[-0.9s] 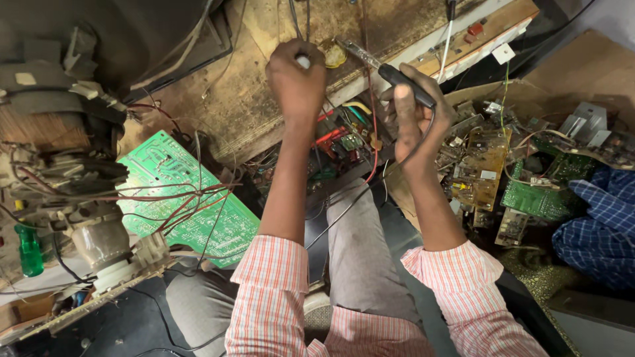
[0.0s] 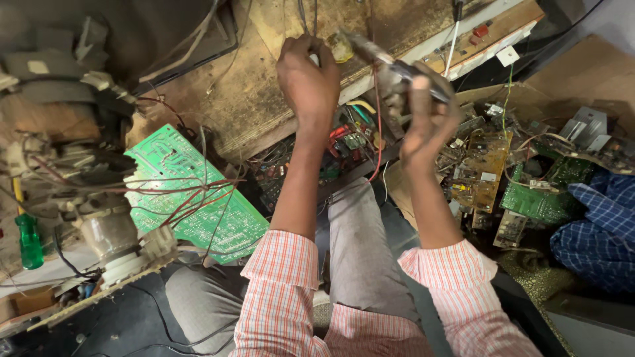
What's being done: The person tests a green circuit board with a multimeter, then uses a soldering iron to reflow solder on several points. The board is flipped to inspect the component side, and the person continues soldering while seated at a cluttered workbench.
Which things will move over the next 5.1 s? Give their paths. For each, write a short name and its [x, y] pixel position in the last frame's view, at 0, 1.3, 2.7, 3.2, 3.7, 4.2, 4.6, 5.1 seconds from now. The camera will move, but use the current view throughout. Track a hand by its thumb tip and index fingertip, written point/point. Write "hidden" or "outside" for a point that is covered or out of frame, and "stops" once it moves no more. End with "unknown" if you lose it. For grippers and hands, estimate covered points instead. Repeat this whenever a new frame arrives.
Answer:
black-handled soldering iron: [397, 66] [236, 264] [221, 263] [219, 264] [199, 278] [214, 268] [197, 279] [209, 272]
small coil of solder wire: [315, 60] [152, 250] [152, 256] [156, 259] [158, 261] [162, 257] [160, 259] [158, 261]
left hand: [320, 47]/[320, 47] [162, 233]/[160, 229] [158, 236]/[155, 231] [162, 238]/[157, 234] [163, 239]/[159, 234] [168, 237]/[163, 231] [165, 237]/[161, 233] [161, 238]/[159, 233]
right hand: [421, 90]/[419, 71] [247, 287]/[251, 260] [233, 284]/[239, 257] [229, 285]/[235, 260] [215, 293]/[214, 303] [226, 284]/[228, 270] [218, 290]/[213, 305] [221, 287]/[224, 284]

